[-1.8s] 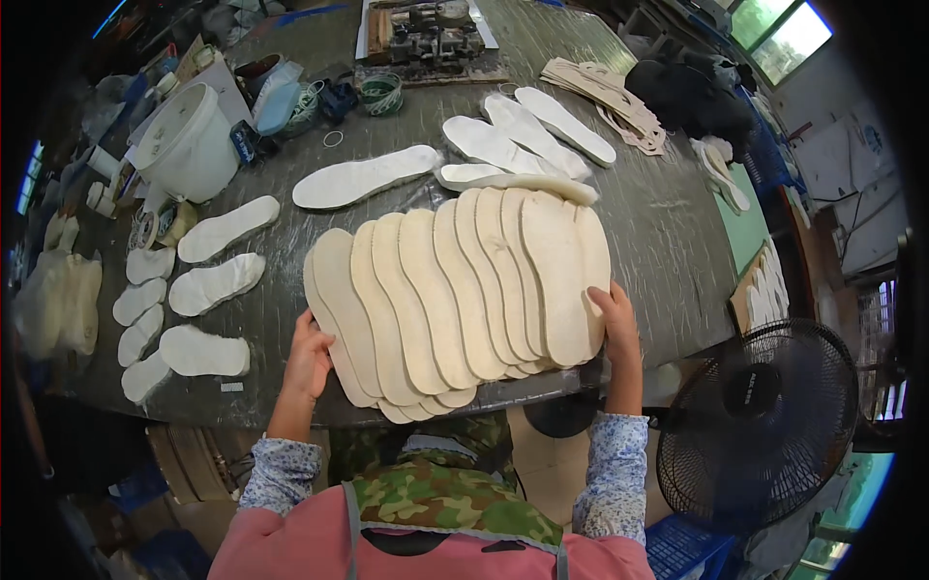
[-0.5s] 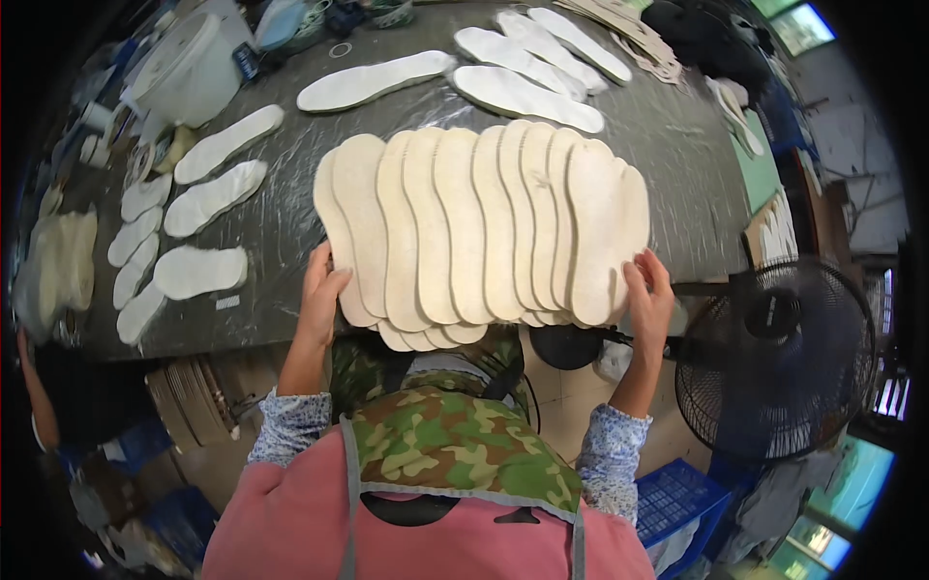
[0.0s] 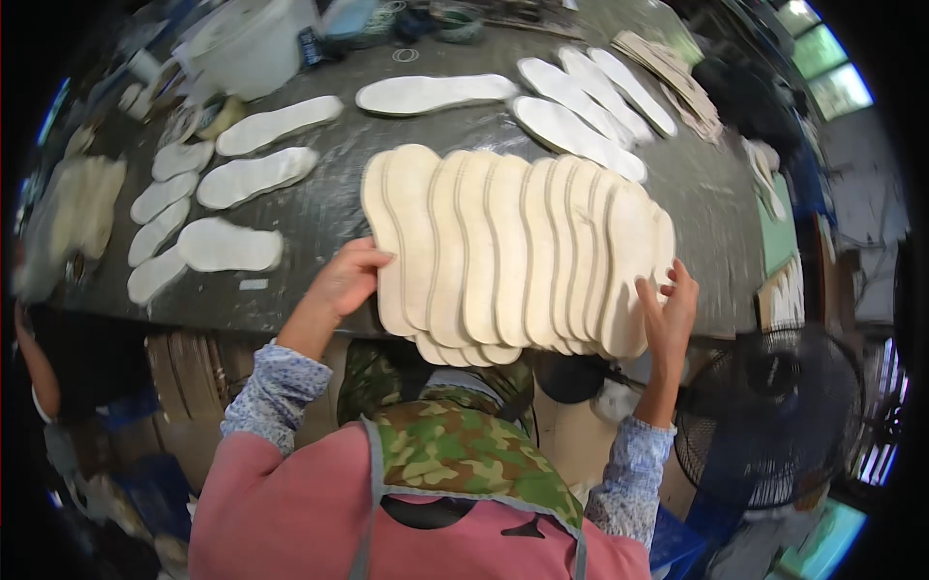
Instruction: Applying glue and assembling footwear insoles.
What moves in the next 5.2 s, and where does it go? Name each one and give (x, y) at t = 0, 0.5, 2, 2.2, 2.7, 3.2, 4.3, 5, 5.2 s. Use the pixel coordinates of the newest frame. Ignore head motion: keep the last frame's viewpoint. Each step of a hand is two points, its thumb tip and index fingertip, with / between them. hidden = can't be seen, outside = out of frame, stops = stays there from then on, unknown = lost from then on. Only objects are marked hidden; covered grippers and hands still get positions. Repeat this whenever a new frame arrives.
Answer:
fanned row of beige insoles: (515, 249) (515, 238) (600, 126) (557, 101) (56, 212) (38, 236) (96, 219) (120, 220) (122, 203)
fanned row of beige insoles: (467, 354) (528, 236) stops
left hand: (390, 252)/(408, 236) (410, 212)/(430, 205) (470, 79)/(526, 93) (361, 32)/(412, 23) (42, 236)/(57, 201) (35, 289)/(40, 263) (123, 271)/(119, 276) (119, 276)/(118, 266) (118, 274)/(118, 265)
right hand: (641, 283)/(671, 263) (464, 353)/(483, 272) (729, 206)/(732, 167) (730, 174)/(724, 117) (126, 66)/(110, 73) (62, 151)/(52, 168) (119, 178)/(103, 183) (121, 182)/(118, 181) (118, 178)/(116, 179)

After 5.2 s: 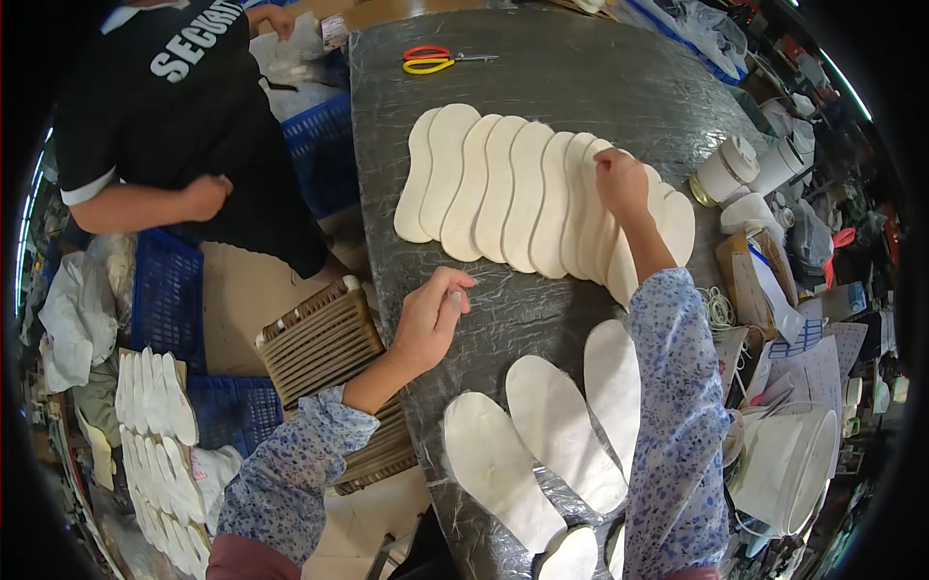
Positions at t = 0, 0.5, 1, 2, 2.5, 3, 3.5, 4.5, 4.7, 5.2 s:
left hand: (447, 295)/(464, 284) (425, 266)/(437, 259) (477, 480)/(501, 454) outside outside outside outside outside outside outside
right hand: (598, 164)/(592, 153) (778, 437)/(744, 455) outside outside outside unknown

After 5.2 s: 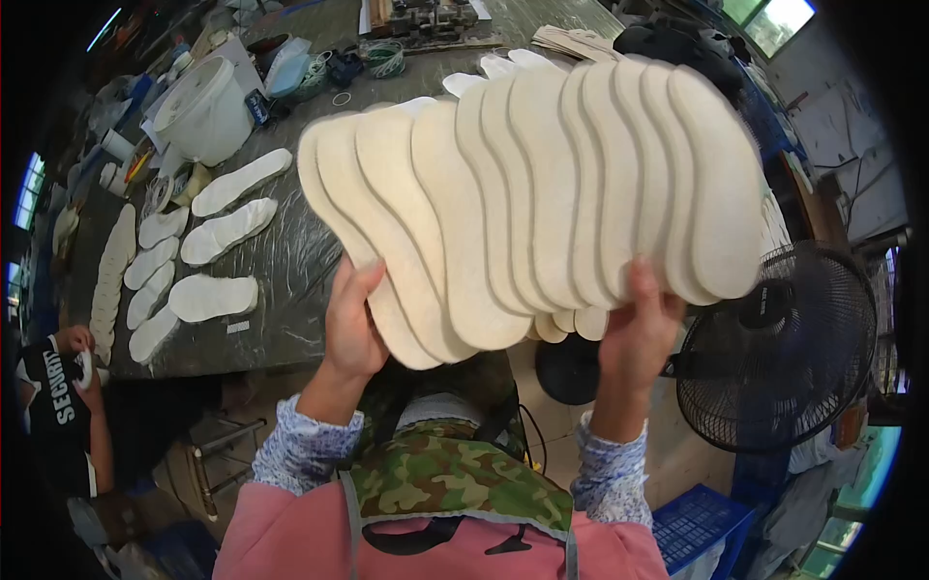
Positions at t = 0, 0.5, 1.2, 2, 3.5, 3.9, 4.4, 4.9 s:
fanned row of beige insoles: (530, 203) (671, 153) (651, 179) (705, 170) stops
fanned row of beige insoles: (569, 325) (569, 325) (569, 325) (435, 262) (469, 261) (518, 233) (638, 179) (643, 178)
single beige insole: hidden (586, 286) (586, 286) (583, 257) (582, 337) (582, 357) (639, 302) (619, 259)
left hand: (376, 252)/(395, 220) (620, 138)/(629, 132) (471, 202)/(482, 202) (349, 313)/(343, 279) (379, 228)/(399, 194) (435, 177)/(463, 155) (607, 97)/(633, 91) (625, 104)/(646, 92)
right hand: (644, 258)/(657, 230) (735, 193)/(730, 183) (691, 199)/(713, 203) (588, 270)/(584, 254) (549, 381)/(551, 353) (526, 390)/(533, 364) (580, 299)/(595, 285) (561, 247)/(570, 239)

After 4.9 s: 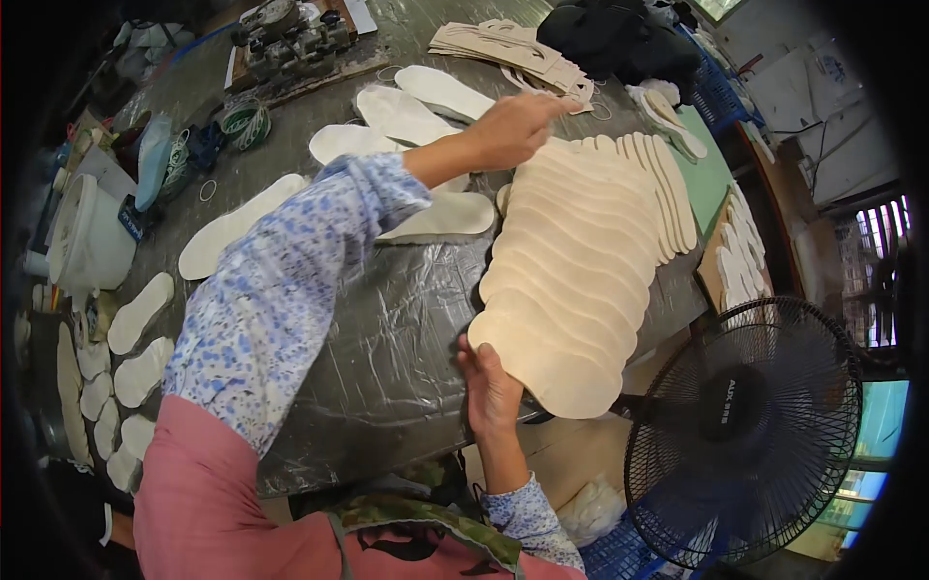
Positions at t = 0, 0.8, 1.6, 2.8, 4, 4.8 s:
white fleece insole: (235, 225) (247, 223) (242, 385) (324, 415) (318, 404) (318, 404)
left hand: (546, 131)/(577, 109) (180, 270)/(176, 254) (203, 442)/(198, 424) (248, 433)/(239, 422) (219, 427)/(224, 422) (481, 376)/(489, 356)
right hand: (471, 355)/(485, 329) (296, 298)/(290, 289) (289, 303)/(292, 281) (423, 383)/(426, 382) (508, 442)/(523, 429) (545, 384)/(549, 384)

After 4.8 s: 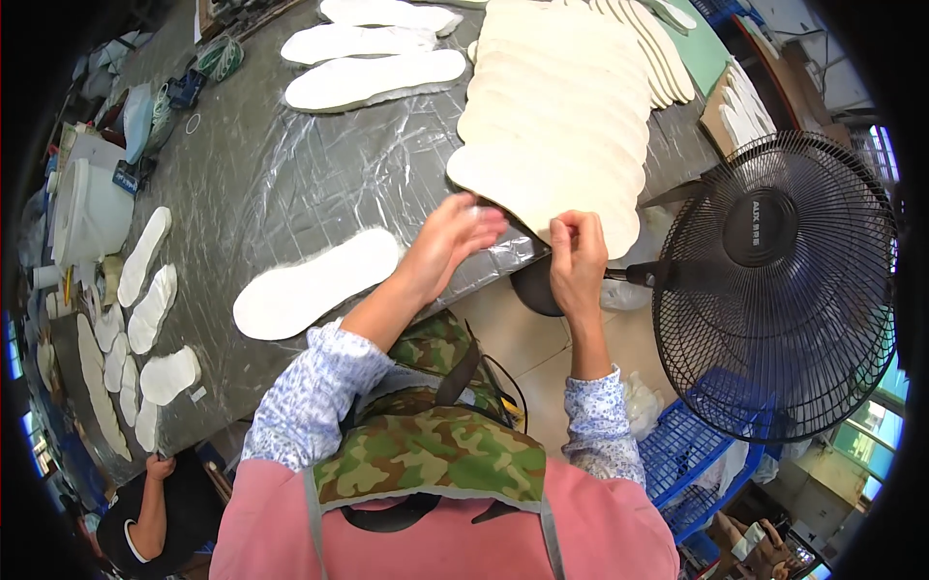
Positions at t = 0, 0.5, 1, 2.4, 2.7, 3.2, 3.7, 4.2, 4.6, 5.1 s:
single beige insole: (540, 193) (541, 200) (643, 182) (435, 287) (383, 328) (306, 309) (309, 300) (313, 300) stops
left hand: (477, 213)/(486, 199) (486, 188)/(479, 163) (490, 217)/(493, 162) (322, 368)/(340, 329) (295, 373)/(293, 361) (238, 345)/(234, 326) (240, 338)/(232, 313) (236, 340)/(231, 314) (234, 335)/(231, 312) (248, 334)/(241, 306)
right hand: (551, 225)/(556, 224) (559, 315)/(574, 287) (631, 216)/(675, 191) (470, 254)/(475, 209) (459, 301)/(471, 266) (411, 274)/(413, 271) (419, 268)/(431, 237) (414, 269)/(430, 244) (414, 267)/(430, 242) (432, 262)/(444, 237)

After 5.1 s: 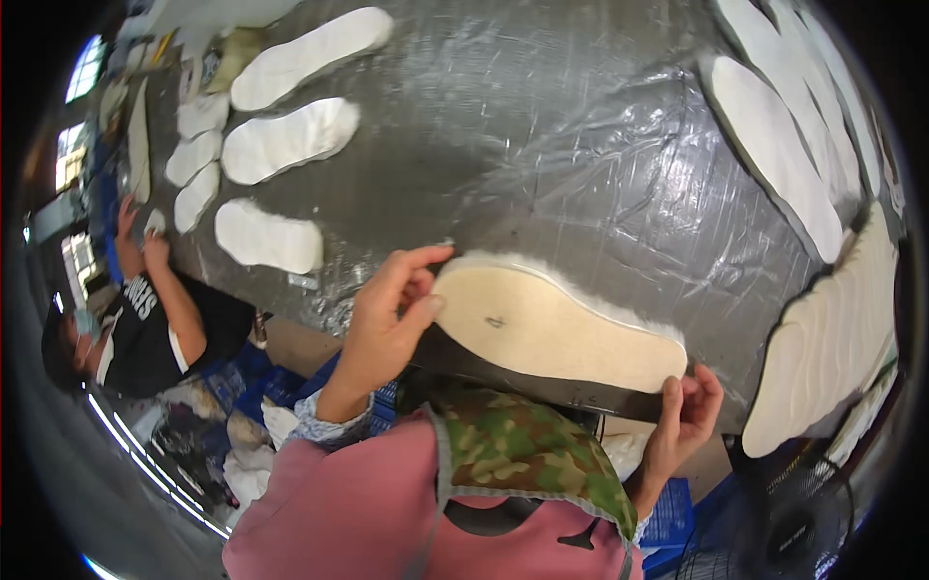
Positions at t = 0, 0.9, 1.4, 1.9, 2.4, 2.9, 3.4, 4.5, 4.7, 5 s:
white fleece insole: (566, 287) (566, 287) (566, 287) hidden hidden hidden (556, 284) (515, 54) (533, 60) (494, 4)
single beige insole: (555, 328) (554, 327) (560, 325) (563, 329) (563, 329) (579, 327) (551, 331) (508, 65) (536, 61) outside
left hand: (435, 302)/(442, 255) (431, 285)/(439, 263) (436, 278)/(442, 257) (571, 340)/(588, 285) (532, 284)/(548, 228) (445, 237)/(447, 215) (459, 261)/(455, 225) outside (467, 8)/outside outside
right hand: (673, 380)/(695, 366) (664, 373)/(688, 361) (672, 365)/(684, 354) (563, 353)/(596, 293) (544, 342)/(599, 279) (551, 326)/(591, 288) (626, 329)/(668, 300) (630, 136)/(622, 96) (620, 125)/(615, 94) (598, 141)/(609, 103)

